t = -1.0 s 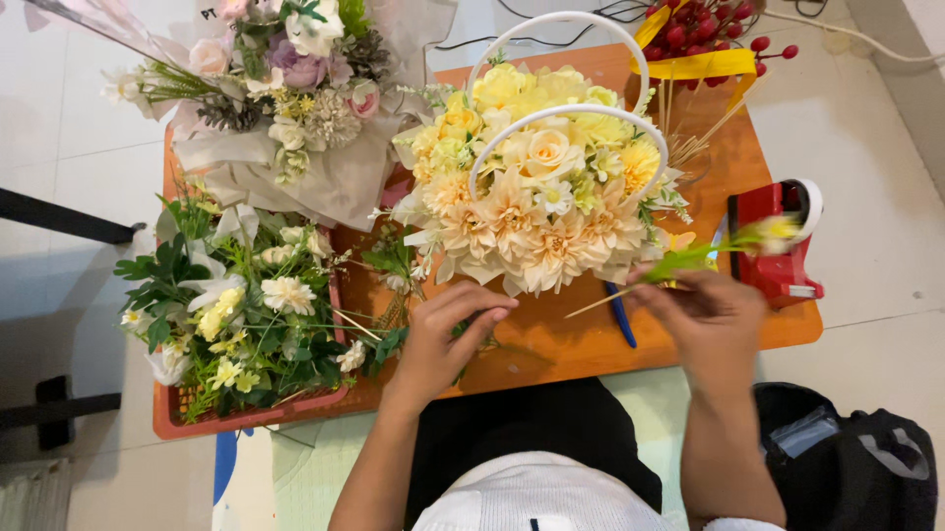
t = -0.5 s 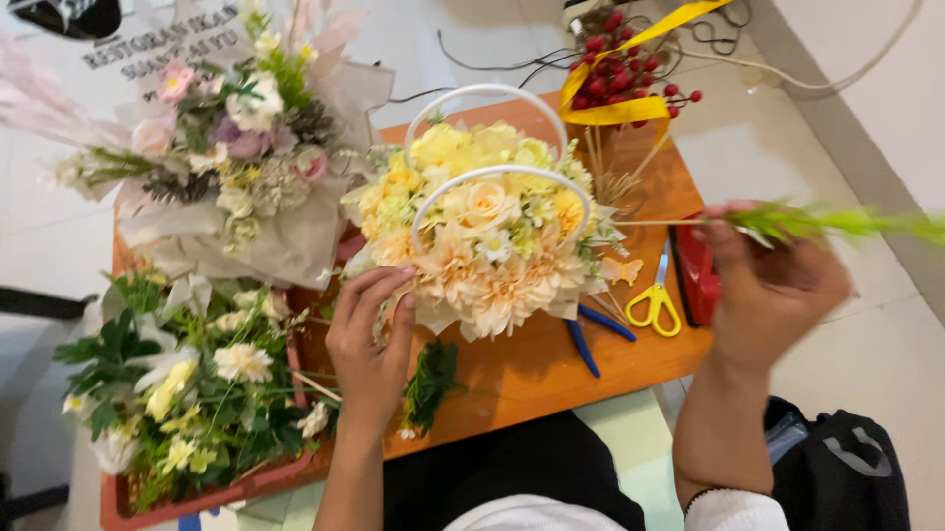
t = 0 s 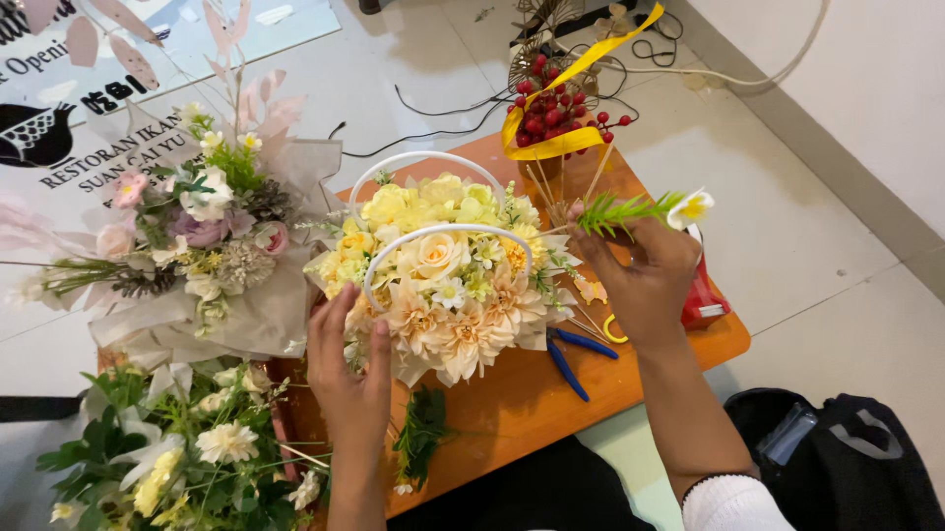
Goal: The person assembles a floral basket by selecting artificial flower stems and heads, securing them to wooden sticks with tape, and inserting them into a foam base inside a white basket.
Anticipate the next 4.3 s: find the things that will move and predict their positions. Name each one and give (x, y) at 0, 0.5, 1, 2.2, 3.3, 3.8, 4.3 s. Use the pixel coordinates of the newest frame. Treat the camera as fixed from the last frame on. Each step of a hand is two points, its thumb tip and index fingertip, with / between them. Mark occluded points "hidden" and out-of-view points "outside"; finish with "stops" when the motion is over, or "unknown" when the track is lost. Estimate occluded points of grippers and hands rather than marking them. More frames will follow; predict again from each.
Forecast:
white and yellow flower sprig with green leaves on a wooden stick: (620, 214) (584, 192) (547, 216) (503, 233) (515, 195) (493, 197) (493, 190)
left hand: (377, 323)/(352, 285) (377, 319)/(372, 298) (371, 317)/(373, 302) (368, 316)/(370, 310) (461, 247)/(456, 234) (453, 245)/(459, 238) (457, 245)/(464, 245)
right hand: (575, 225)/(592, 229) (535, 216)/(543, 201) (518, 222)/(513, 208) (479, 255)/(485, 236) (493, 222)/(515, 216) (483, 226)/(491, 220) (479, 222)/(493, 213)

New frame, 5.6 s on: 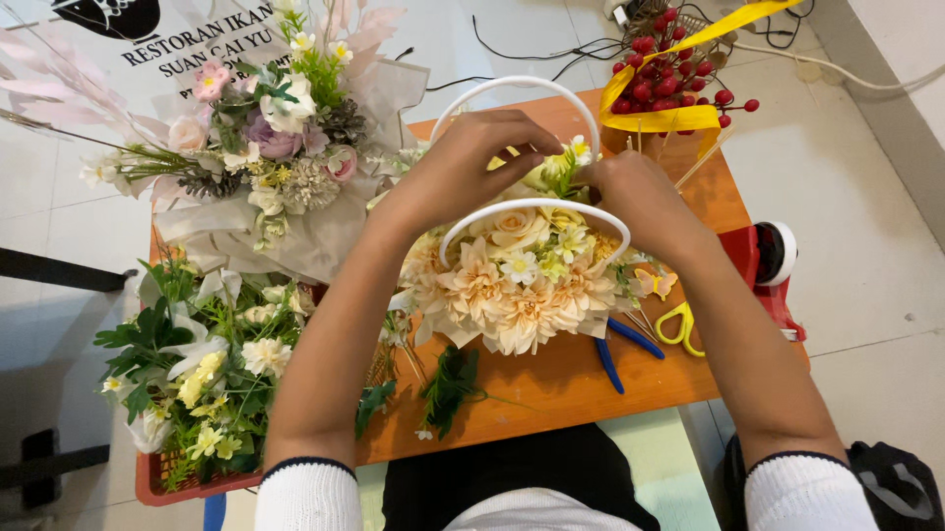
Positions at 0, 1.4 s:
left hand: (540, 156)/(558, 155) (435, 167)/(467, 148)

